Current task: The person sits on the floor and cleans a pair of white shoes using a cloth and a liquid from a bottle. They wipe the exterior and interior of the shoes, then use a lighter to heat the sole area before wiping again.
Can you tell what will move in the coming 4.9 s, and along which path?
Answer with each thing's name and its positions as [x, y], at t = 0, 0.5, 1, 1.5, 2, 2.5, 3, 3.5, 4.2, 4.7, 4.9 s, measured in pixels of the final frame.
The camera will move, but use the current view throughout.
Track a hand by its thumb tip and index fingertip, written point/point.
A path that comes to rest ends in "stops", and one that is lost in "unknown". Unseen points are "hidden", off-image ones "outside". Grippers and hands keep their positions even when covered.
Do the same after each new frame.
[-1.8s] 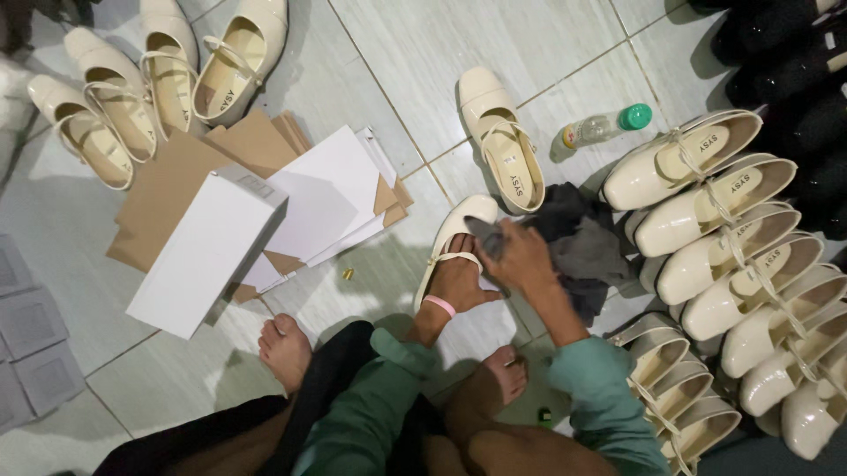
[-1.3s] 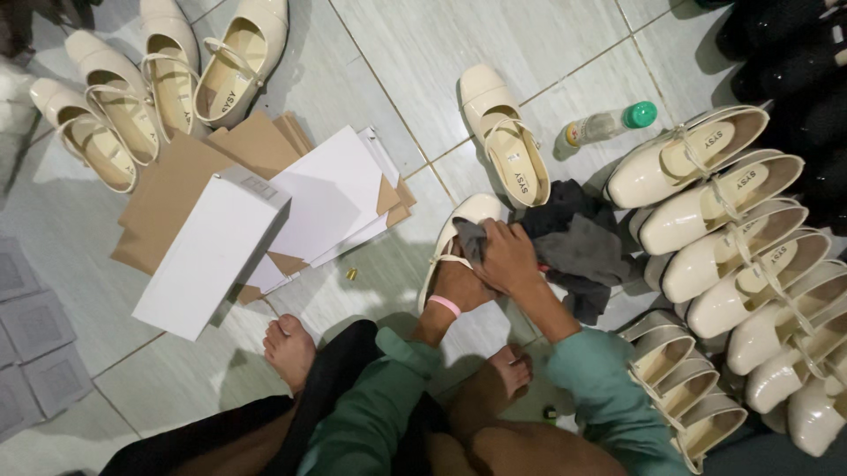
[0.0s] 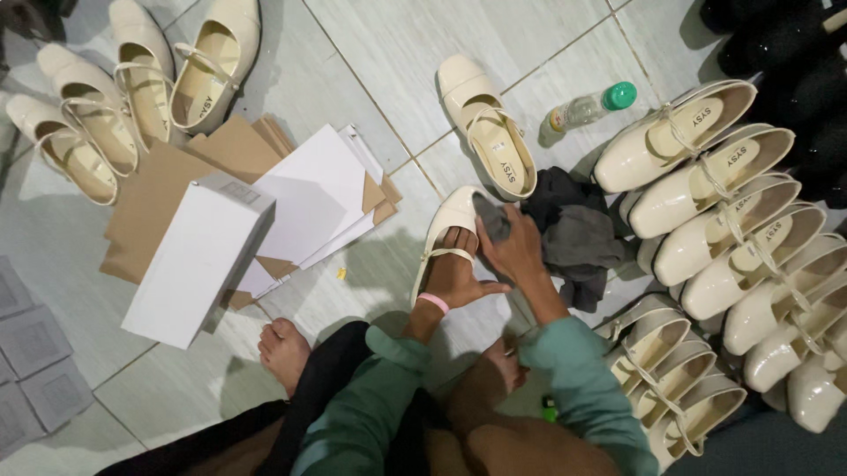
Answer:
cream Mary Jane shoe: [447, 238] [449, 239] [452, 243] [449, 254] [458, 244] [444, 244] [438, 243] [433, 244] [440, 226] [456, 221] [457, 224]
dark grey and black cloth: [569, 235] [570, 239] [574, 235] [573, 240] [578, 246] [574, 238] [569, 238] [577, 244] [572, 212] [579, 208] [574, 195]
clear bottle with green cap: [589, 108] [589, 108] [589, 108] [589, 108] [589, 108] [589, 108] [589, 108] [589, 108] [585, 121] [632, 120] [686, 133]
left hand: [507, 293]/[474, 228] [506, 295]/[473, 223] [502, 285]/[481, 237] [499, 283]/[482, 247] [501, 292]/[478, 236] [399, 221]/[447, 205] [394, 221]/[446, 206] [379, 221]/[433, 206] [386, 216]/[436, 200] [453, 250]/[460, 232] [447, 256]/[455, 229]
right hand: [479, 223]/[501, 208] [476, 222]/[500, 210] [484, 220]/[506, 212] [477, 234]/[494, 224] [514, 241]/[516, 229] [470, 223]/[485, 204] [465, 237]/[480, 218] [507, 222]/[515, 209] [588, 120]/[626, 102] [691, 112]/[661, 103] [729, 119]/[696, 102]

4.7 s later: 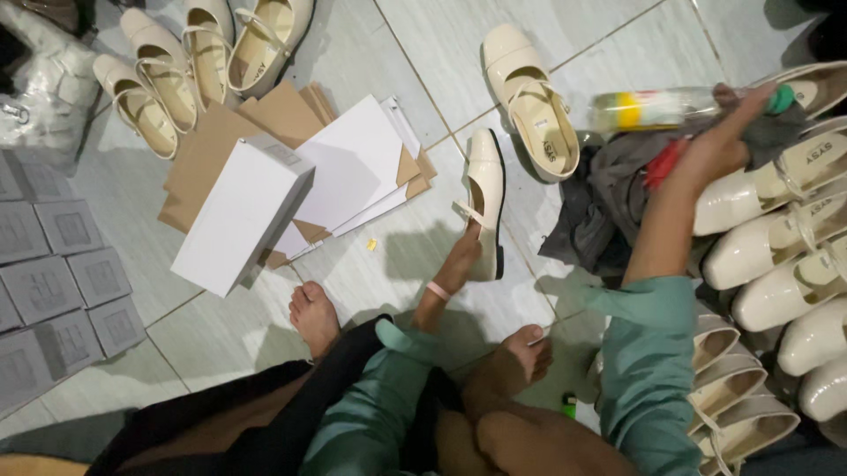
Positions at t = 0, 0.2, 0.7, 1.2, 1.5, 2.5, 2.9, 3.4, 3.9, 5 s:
cream Mary Jane shoe: [484, 204] [484, 205] [466, 201] [482, 195] [511, 190] [514, 191] [526, 191] [528, 196] [532, 197] [502, 203]
dark grey and black cloth: [615, 198] [612, 186] [603, 192] [594, 218] [579, 236] [581, 242] [585, 242] [589, 242] [589, 247] [578, 243]
clear bottle with green cap: [682, 107] [743, 123] [661, 76] [631, 94] stops
left hand: [478, 231]/[488, 216] [471, 235]/[483, 211] [446, 247]/[454, 249] [418, 232]/[438, 252] [424, 239]/[460, 245] [456, 261]/[459, 252] [442, 281]/[468, 253] [443, 290]/[470, 260] [454, 315]/[477, 279] [474, 261]/[477, 237]
right hand: [748, 98]/[716, 89] [795, 108]/[758, 91] [693, 67]/[711, 56] [562, 222]/[583, 196] [490, 286]/[511, 250] [491, 301]/[518, 263] [491, 307]/[520, 267] [503, 296]/[535, 261] [500, 302]/[530, 264] [490, 293]/[514, 251]

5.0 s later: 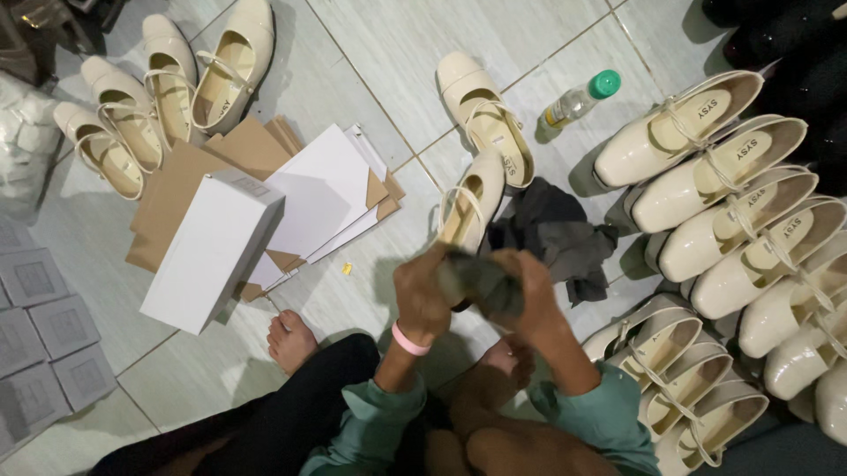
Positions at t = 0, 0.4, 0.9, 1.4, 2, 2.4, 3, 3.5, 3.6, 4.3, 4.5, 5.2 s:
cream Mary Jane shoe: [472, 212] [466, 241] [470, 258] [433, 233] [455, 243] [460, 246] [460, 246] [460, 231] [461, 219] [493, 241] [470, 251] [479, 238]
dark grey and black cloth: [549, 245] [545, 253] [552, 247] [553, 239] [558, 249] [572, 246] [574, 245] [576, 244] [580, 247] [715, 349] [739, 347] [610, 195]
left hand: [450, 270]/[452, 246] [399, 253]/[469, 238] [403, 237]/[462, 227] [363, 237]/[383, 214] [389, 263]/[397, 259] [390, 262]/[396, 258] [385, 266]/[406, 251] [416, 250]/[399, 249] [470, 255]/[450, 239] [463, 252]/[464, 250] [450, 262]/[455, 257] [452, 249]/[455, 238]
right hand: [471, 300]/[490, 257] [503, 315]/[511, 296] [482, 303]/[498, 281] [458, 288]/[469, 255] [441, 284]/[464, 266] [501, 262]/[522, 261] [506, 259]/[523, 256] [509, 249]/[525, 246] [529, 258]/[542, 255] [646, 331]/[665, 306] [599, 331]/[613, 292] [539, 432]/[565, 427]

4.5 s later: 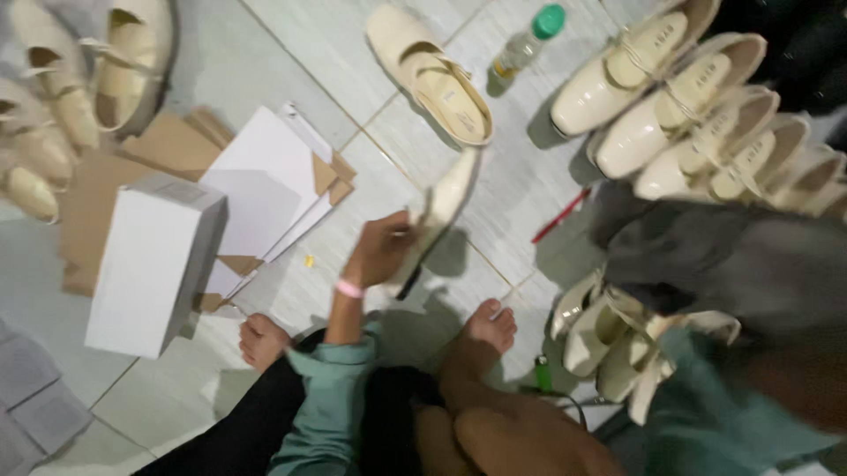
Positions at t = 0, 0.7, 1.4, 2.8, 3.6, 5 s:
cream Mary Jane shoe: [438, 218] [442, 202] [478, 211] [503, 177] [486, 197] [522, 223]
dark grey and black cloth: [721, 264] [648, 81] stops
green lighter: [543, 374] [565, 368] [572, 210] [583, 233] [563, 235] [623, 209]
left hand: [420, 233]/[424, 227] [416, 220]/[417, 208] [430, 277]/[462, 221] [501, 229]/[532, 197] [498, 238]/[515, 220] [507, 280]/[542, 259]
right hand: [577, 277]/[585, 234] [541, 382]/[565, 372] [589, 222]/[570, 194] [615, 200]/[560, 222] [572, 196]/[563, 251] [579, 234]/[593, 219]

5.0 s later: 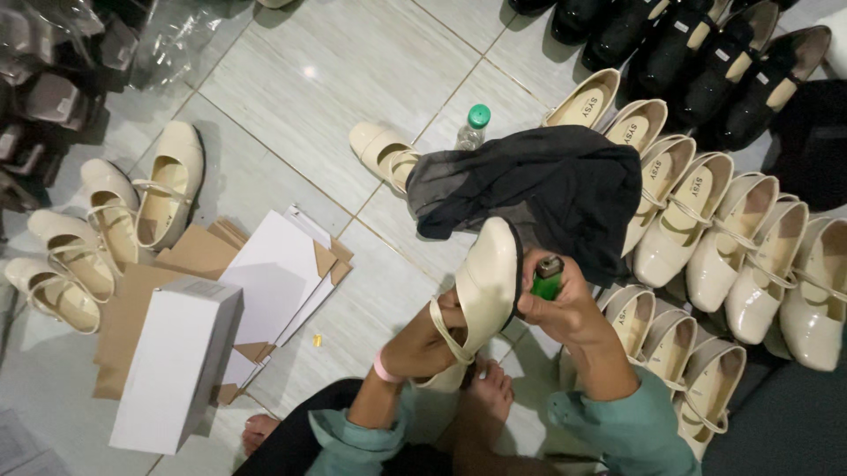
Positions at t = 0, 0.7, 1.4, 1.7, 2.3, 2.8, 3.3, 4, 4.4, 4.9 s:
cream Mary Jane shoe: [476, 299] [484, 330] [492, 298] [491, 298] [502, 300] [498, 312] [498, 312] [496, 307] [469, 281] [460, 283]
green lighter: [547, 279] [559, 292] [564, 260] [563, 255] [576, 284] [568, 292] [573, 292] [567, 290] [542, 322] [530, 310]
left hand: [471, 349]/[496, 327] [488, 359]/[512, 342] [493, 343]/[524, 311] [495, 345]/[521, 312] [489, 362]/[506, 335] [490, 381]/[498, 354] [487, 358]/[514, 328] [487, 373]/[510, 338] [478, 321]/[499, 300] [466, 317]/[490, 296]
right hand: [521, 303]/[533, 290] [534, 321]/[560, 302] [557, 292]/[539, 253] [557, 289]/[534, 252] [548, 302]/[566, 290] [541, 306]/[560, 300] [545, 307]/[562, 295] [537, 301]/[557, 291] [553, 284]/[531, 326] [540, 278]/[527, 322]

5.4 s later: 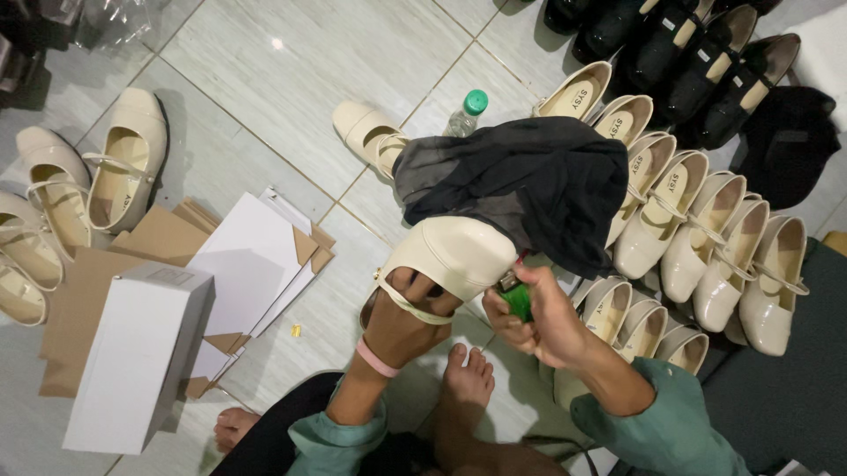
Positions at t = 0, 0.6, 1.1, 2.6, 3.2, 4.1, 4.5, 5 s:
cream Mary Jane shoe: [439, 271] [432, 268] [435, 271] [483, 322] [421, 289] [325, 280] [371, 279] [337, 292]
green lighter: [515, 296] [511, 297] [507, 292] [549, 288] [473, 233] [437, 288] [437, 290] [420, 272]
left hand: [447, 303]/[468, 282] [441, 304]/[462, 280] [442, 304]/[464, 285] [486, 375]/[505, 344] [427, 336]/[446, 302] [351, 286]/[340, 253] [384, 314]/[392, 288] [355, 327]/[357, 297]
right hand: [524, 264]/[514, 311] [518, 260]/[506, 307] [512, 266]/[505, 305] [516, 315]/[529, 276] [462, 260]/[460, 218] [423, 285]/[424, 281] [421, 290]/[421, 285] [416, 279]/[413, 260]

